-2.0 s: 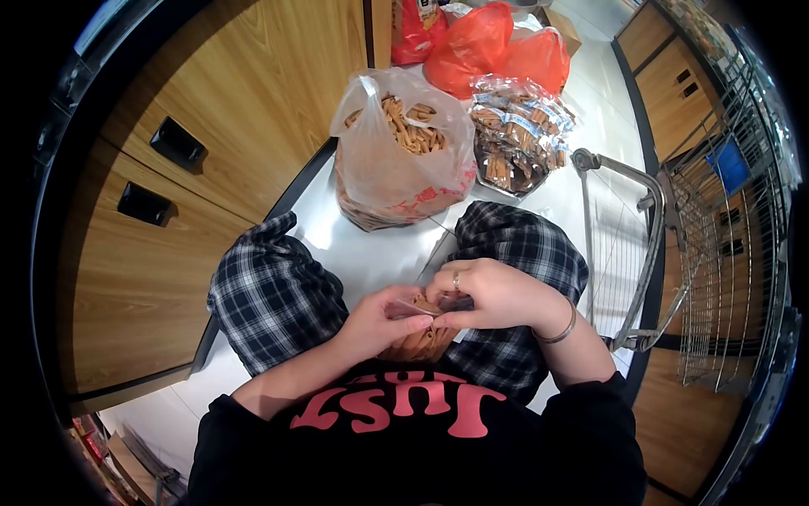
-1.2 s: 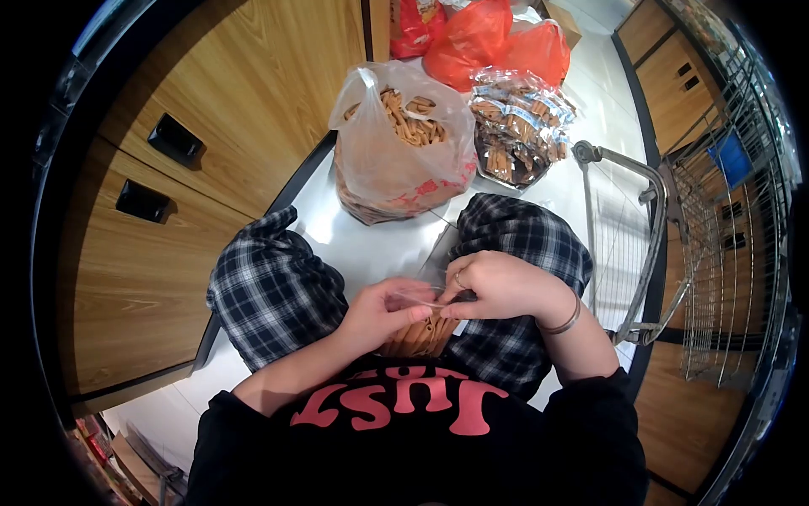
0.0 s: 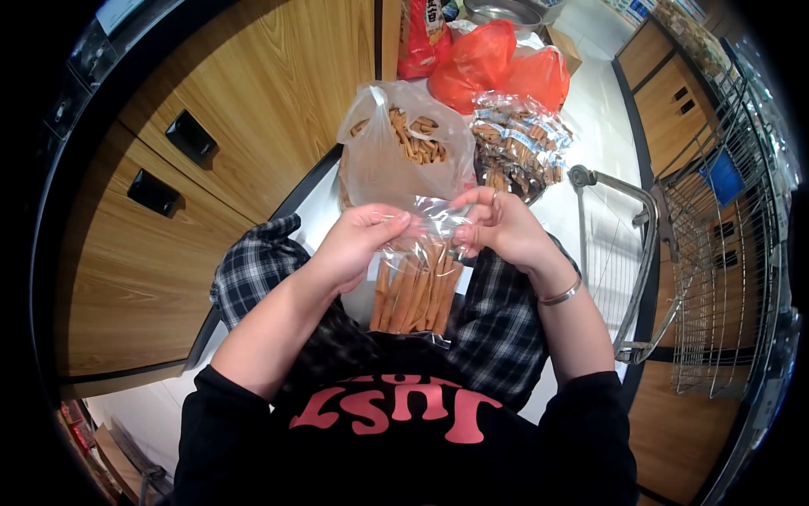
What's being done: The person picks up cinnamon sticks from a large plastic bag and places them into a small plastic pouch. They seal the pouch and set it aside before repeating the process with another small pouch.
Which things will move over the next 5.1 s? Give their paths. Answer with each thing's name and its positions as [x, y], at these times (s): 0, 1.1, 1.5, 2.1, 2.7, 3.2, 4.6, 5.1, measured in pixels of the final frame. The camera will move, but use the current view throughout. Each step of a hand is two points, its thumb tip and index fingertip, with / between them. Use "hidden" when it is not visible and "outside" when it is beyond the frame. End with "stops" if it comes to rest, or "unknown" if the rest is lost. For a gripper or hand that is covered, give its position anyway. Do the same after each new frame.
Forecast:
small clear zip pouch of cinnamon sticks: [417, 276] [422, 197] [365, 120] [376, 69] [385, 60] [379, 61] [381, 61] [394, 103]
left hand: [404, 212]/[417, 218] [373, 129]/[379, 139] [367, 101]/[368, 111] [379, 69]/[377, 77] [382, 63]/[385, 66] [373, 60]/[378, 68] [376, 59]/[379, 69] [368, 74]/[376, 81]
right hand: [457, 229]/[452, 209] [444, 264]/[387, 168] [441, 173]/[425, 167] [433, 177]/[435, 182] [434, 182]/[433, 183] [418, 157]/[419, 154] [417, 195]/[419, 198] [444, 112]/[444, 111]

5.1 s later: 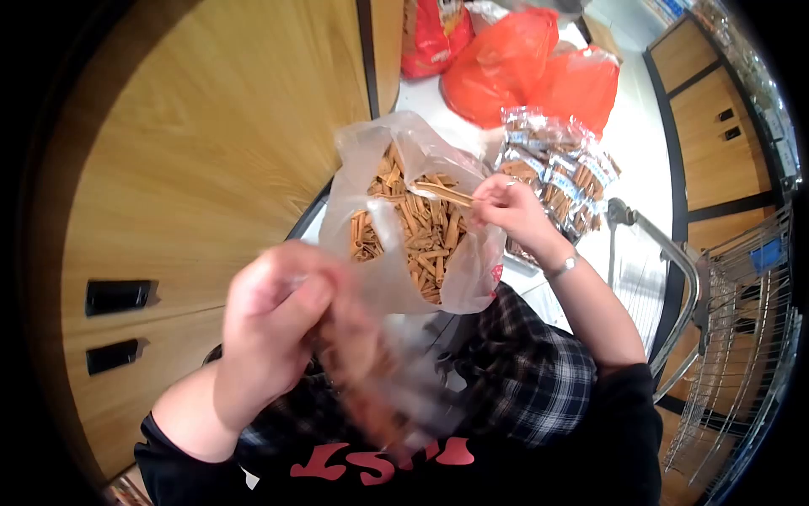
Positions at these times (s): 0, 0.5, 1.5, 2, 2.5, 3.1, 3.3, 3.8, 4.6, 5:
small clear zip pouch of cinnamon sticks: [386, 386] [391, 424] [409, 460] [421, 460] [409, 456] [409, 459] [413, 456] [412, 465] [411, 461] [405, 446]
cinnamon stick: [445, 194] [525, 425] [432, 451] [430, 433] [418, 434] hidden hidden hidden hidden hidden
left hand: [316, 272]/[341, 274] [328, 383]/[355, 349] [403, 424]/[432, 397] [423, 413]/[452, 394] [420, 418]/[451, 396] [419, 407]/[444, 409] [417, 403]/[444, 392] [419, 418]/[451, 403] [404, 411]/[440, 393] [372, 401]/[421, 376]
right hand: [475, 202]/[475, 197] [623, 424]/[635, 422] [494, 444]/[495, 450] [489, 418]/[507, 424] [473, 419]/[498, 417] [455, 421]/[478, 430] [456, 423]/[474, 430] [475, 428]/[466, 421] [483, 436]/[479, 425] [484, 434]/[495, 425]

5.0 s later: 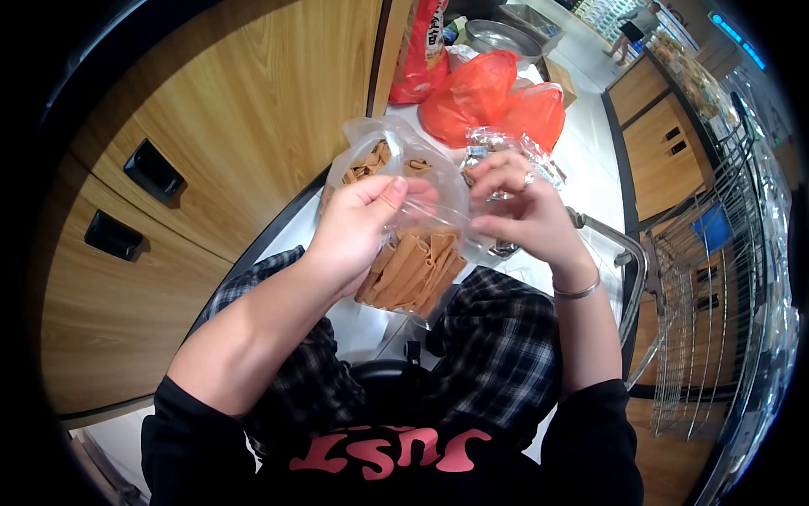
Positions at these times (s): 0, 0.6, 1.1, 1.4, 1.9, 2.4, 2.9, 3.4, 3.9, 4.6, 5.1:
small clear zip pouch of cinnamon sticks: [412, 257] [414, 283] [419, 271] [419, 265] [434, 225] [450, 211] [439, 222] [445, 211] [460, 207] [416, 251] [450, 191]
left hand: [402, 174]/[427, 184] [407, 247]/[405, 234] [405, 265]/[402, 249] [413, 249]/[413, 240] [400, 215]/[408, 208] [398, 203]/[406, 199] [420, 211]/[422, 203] [422, 206]/[424, 201] [412, 185]/[419, 183] [426, 175]/[444, 152] [445, 222]/[444, 200]
right hand: [472, 210]/[478, 194] [439, 251]/[438, 228] [438, 262]/[441, 256] [439, 248]/[441, 242] [459, 217]/[469, 211] [499, 202]/[497, 195] [456, 212]/[457, 206] [471, 203]/[469, 201] [493, 194]/[502, 193] [444, 249]/[426, 214] [463, 205]/[456, 166]

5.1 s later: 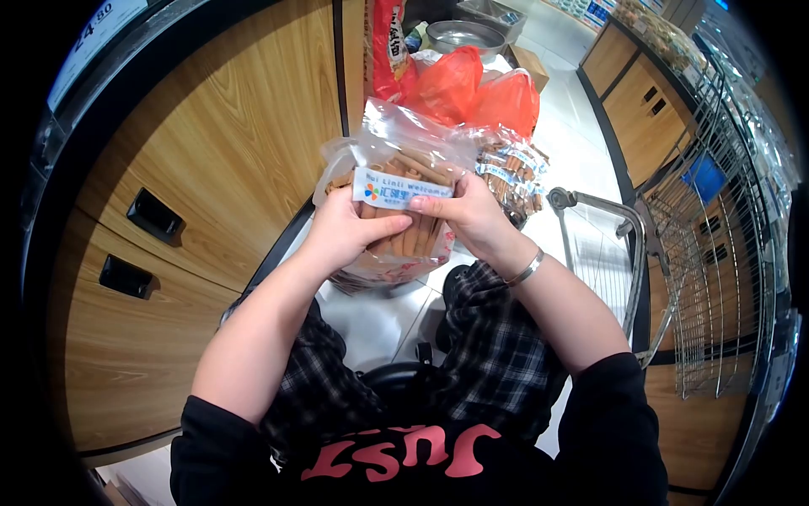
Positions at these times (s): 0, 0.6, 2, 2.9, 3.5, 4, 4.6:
small clear zip pouch of cinnamon sticks: [404, 187] [403, 198] [405, 240] [404, 242] [401, 195] [403, 226] [407, 242]
left hand: [405, 216]/[403, 197] [406, 203]/[392, 181] [372, 223]/[365, 219] [363, 217]/[365, 211] [359, 198]/[363, 199] [350, 195]/[356, 201] [410, 251]/[400, 221]
right hand: [414, 197]/[406, 164] [420, 200]/[404, 175] [419, 209]/[428, 208] [441, 219]/[446, 210] [417, 250]/[450, 143] [421, 267]/[435, 168] [432, 233]/[421, 222]

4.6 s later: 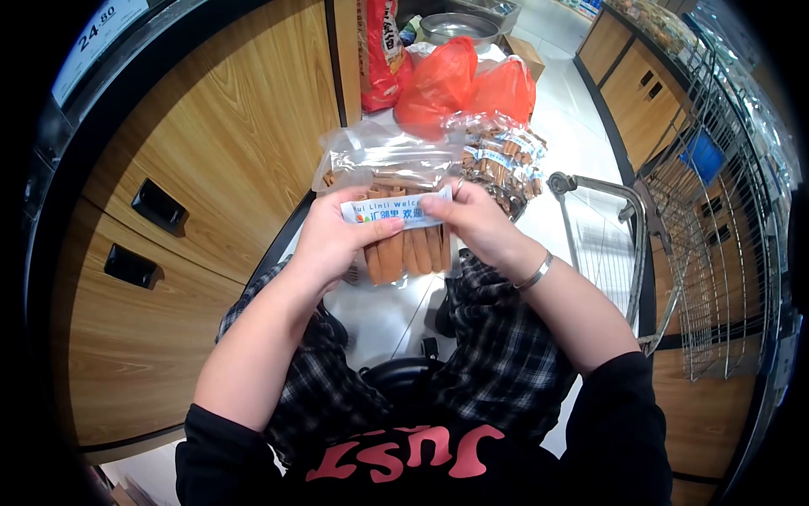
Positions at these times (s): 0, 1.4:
small clear zip pouch of cinnamon sticks: [399, 213] [387, 274]
left hand: [401, 218]/[392, 193] [357, 218]/[370, 229]
right hand: [423, 201]/[413, 194] [430, 248]/[436, 239]

